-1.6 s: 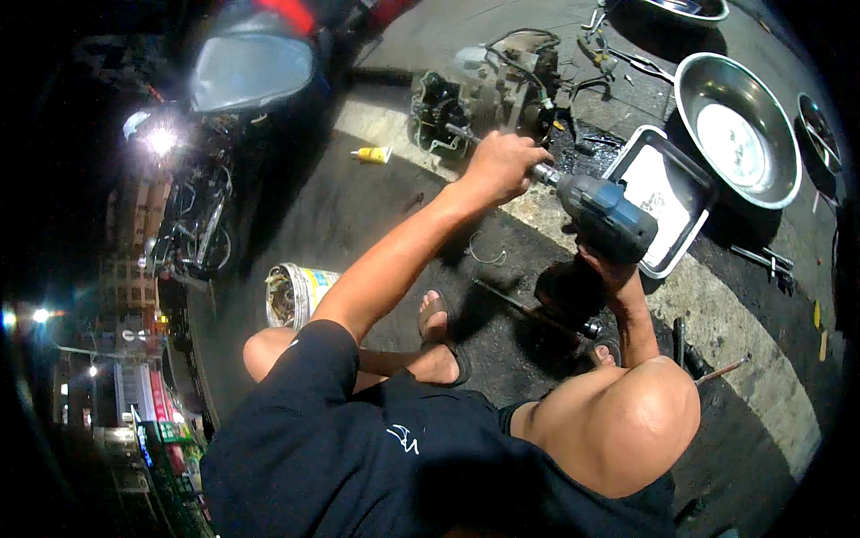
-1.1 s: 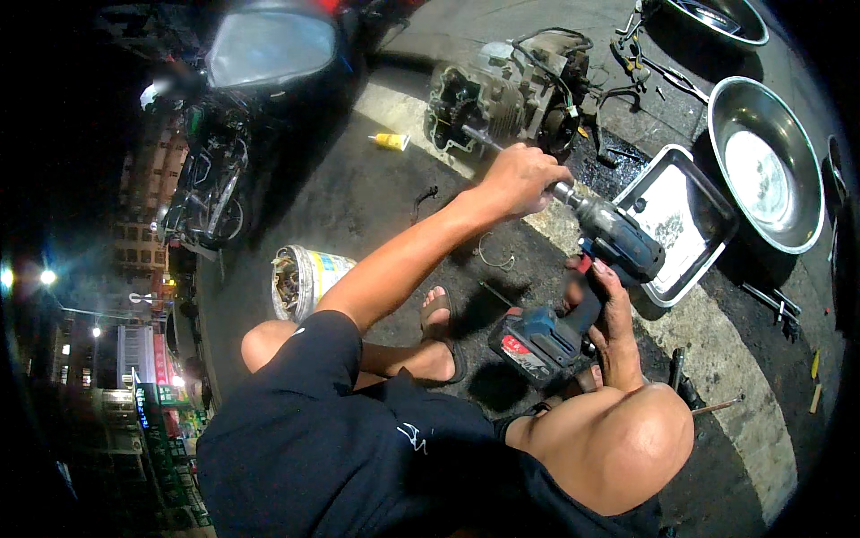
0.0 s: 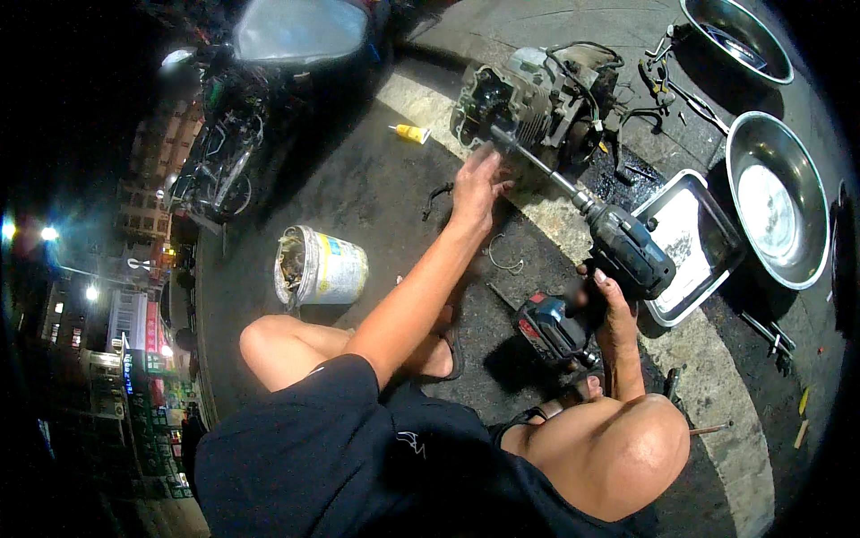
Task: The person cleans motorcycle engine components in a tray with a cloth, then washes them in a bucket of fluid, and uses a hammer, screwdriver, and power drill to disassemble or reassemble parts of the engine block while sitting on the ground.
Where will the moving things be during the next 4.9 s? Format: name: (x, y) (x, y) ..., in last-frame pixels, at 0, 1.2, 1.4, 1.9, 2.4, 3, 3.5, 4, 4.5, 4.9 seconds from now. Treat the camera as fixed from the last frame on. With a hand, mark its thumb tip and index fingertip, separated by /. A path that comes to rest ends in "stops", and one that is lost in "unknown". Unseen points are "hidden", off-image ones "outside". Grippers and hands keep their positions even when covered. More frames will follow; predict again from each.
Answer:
cordless impact wrench: (625, 261) (691, 358) (709, 403) (693, 407) (694, 420) (679, 401) (675, 415) (680, 396) stops
long dark socket extension: (537, 164) (650, 259) (684, 298) (674, 304) (679, 303) (636, 266) (620, 309) (606, 311) (571, 311) (557, 308)
left hand: (495, 155)/(494, 144) (597, 206)/(603, 205) (652, 258)/(653, 265) (686, 311)/(691, 327) (690, 328)/(692, 340) (662, 283)/(665, 290) (611, 318)/(616, 309) (584, 323)/(588, 312) (566, 330)/(560, 320) (567, 310)/(560, 310)
right hand: (600, 273)/(586, 269) (678, 367)/(661, 353) (688, 404)/(683, 390) (676, 408)/(686, 396) (670, 425)/(680, 414) (645, 432)/(666, 416) (666, 433)/(672, 436) (644, 312)/(653, 305) (668, 274)/(675, 264) (626, 177)/(642, 176)

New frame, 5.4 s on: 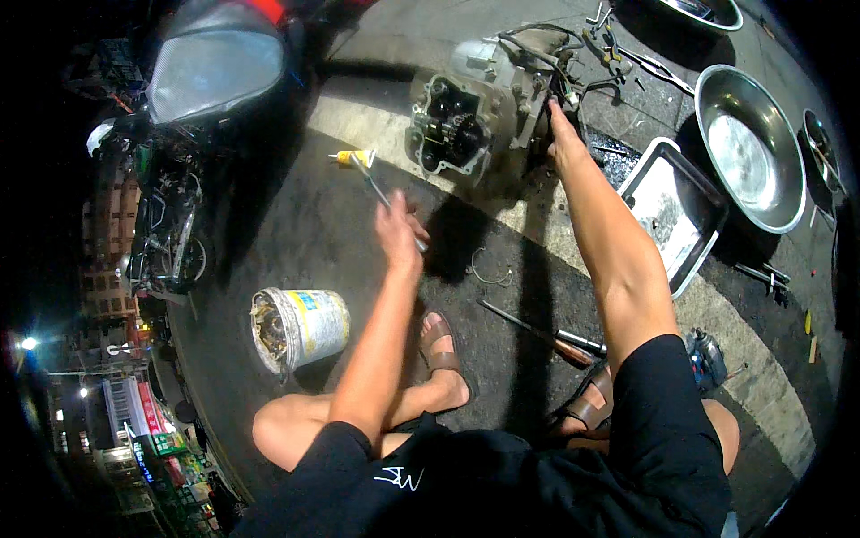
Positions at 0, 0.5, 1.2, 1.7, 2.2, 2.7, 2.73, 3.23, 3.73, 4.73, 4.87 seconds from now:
long dark socket extension: (388, 203) (393, 115) (398, 108) (394, 104) (392, 113) (373, 111) (368, 108) (451, 267) (477, 282) (521, 341) (521, 341)
motorcycle engine block: (484, 108) (469, 115) (470, 115) (468, 111) (465, 118) (476, 111) stops
left hand: (398, 194)/(407, 199) (413, 126)/(409, 127) (409, 128)/(405, 124) (411, 123)/(408, 120) (421, 125)/(417, 124) (386, 114)/(385, 117) (380, 113)/(382, 116) (448, 275)/(449, 268) (476, 280)/(477, 280) (470, 304)/(475, 303) (443, 272)/(445, 271)
right hand: (543, 100)/(538, 119) (542, 104)/(542, 126) (538, 106)/(552, 118) (538, 106)/(555, 116) (545, 108)/(561, 118) (528, 181)/(536, 176) (527, 190)/(536, 184) (551, 301)/(560, 287) (484, 298)/(497, 283) (758, 389)/(764, 383) (758, 353)/(764, 345)

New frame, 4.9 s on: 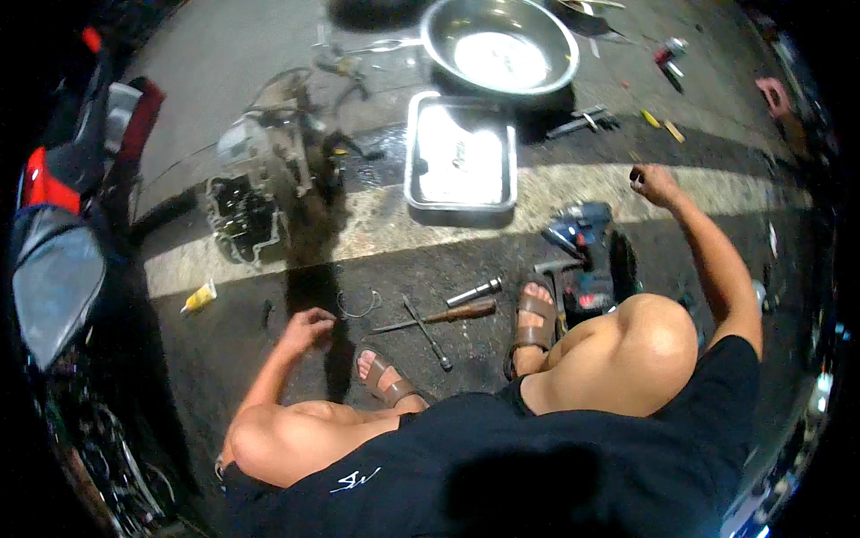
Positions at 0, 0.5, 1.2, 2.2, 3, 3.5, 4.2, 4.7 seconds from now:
cordless impact wrench: (585, 235) (585, 235) (585, 235) (578, 226) (565, 214) stops
long steel wrench bar: (576, 125) (571, 128) (569, 117) (417, 239) (453, 230) (501, 235) (501, 231) (489, 204)
chrome deep socket: (474, 292) (474, 292) (474, 292) (474, 292) (474, 292) (482, 286) (471, 260) (476, 258)
left hand: (328, 325)/(330, 323) (310, 371)/(303, 358) (374, 288)/(373, 269) (429, 257)/(421, 262) (460, 234)/(462, 232) (477, 291)/(472, 280) (470, 277)/(462, 264) (485, 275)/(481, 270)
right hand: (631, 183)/(632, 174) (585, 125)/(582, 119) (583, 152)/(585, 142) (587, 236)/(594, 222) (491, 205)/(490, 207) (499, 242)/(497, 246) (496, 239)/(494, 235) (490, 228)/(485, 218)

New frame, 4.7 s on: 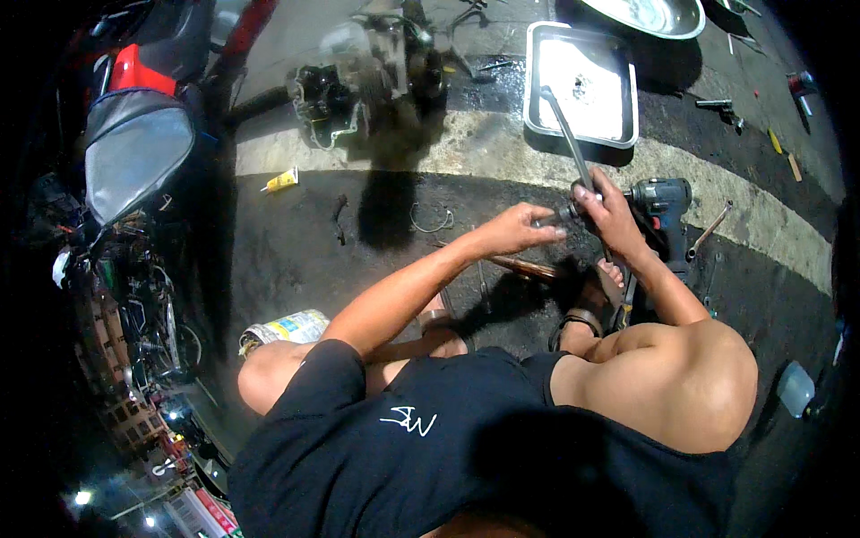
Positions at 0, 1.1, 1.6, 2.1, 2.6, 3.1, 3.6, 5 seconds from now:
long steel wrench bar: (580, 164) (519, 45) (506, 136) (513, 134) (504, 124) (504, 118) (511, 107) (499, 125)
chrome deep socket: (556, 217) (431, 49) (470, 72) (461, 71) (462, 76) (463, 72) (466, 76) (461, 81)
left hand: (559, 237)/(559, 232) (500, 99)/(507, 111) (490, 165)/(500, 176) (512, 167)/(522, 173) (504, 147)/(507, 147) (509, 131)/(498, 121) (504, 76)/(512, 89) (496, 136)/(494, 129)
right hand: (578, 190)/(578, 180) (490, 43)/(492, 50) (495, 66)/(498, 73) (486, 67)/(493, 74) (486, 71)/(490, 79) (523, 93)/(499, 68) (495, 94)/(496, 82) (500, 87)/(492, 83)

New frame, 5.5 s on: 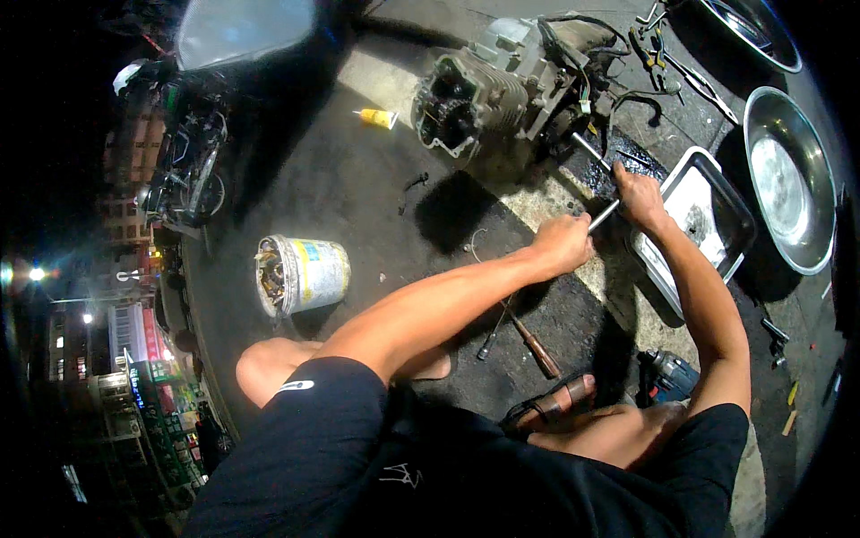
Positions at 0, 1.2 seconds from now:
left hand: (587, 240)/(581, 230) (593, 239)/(594, 207)

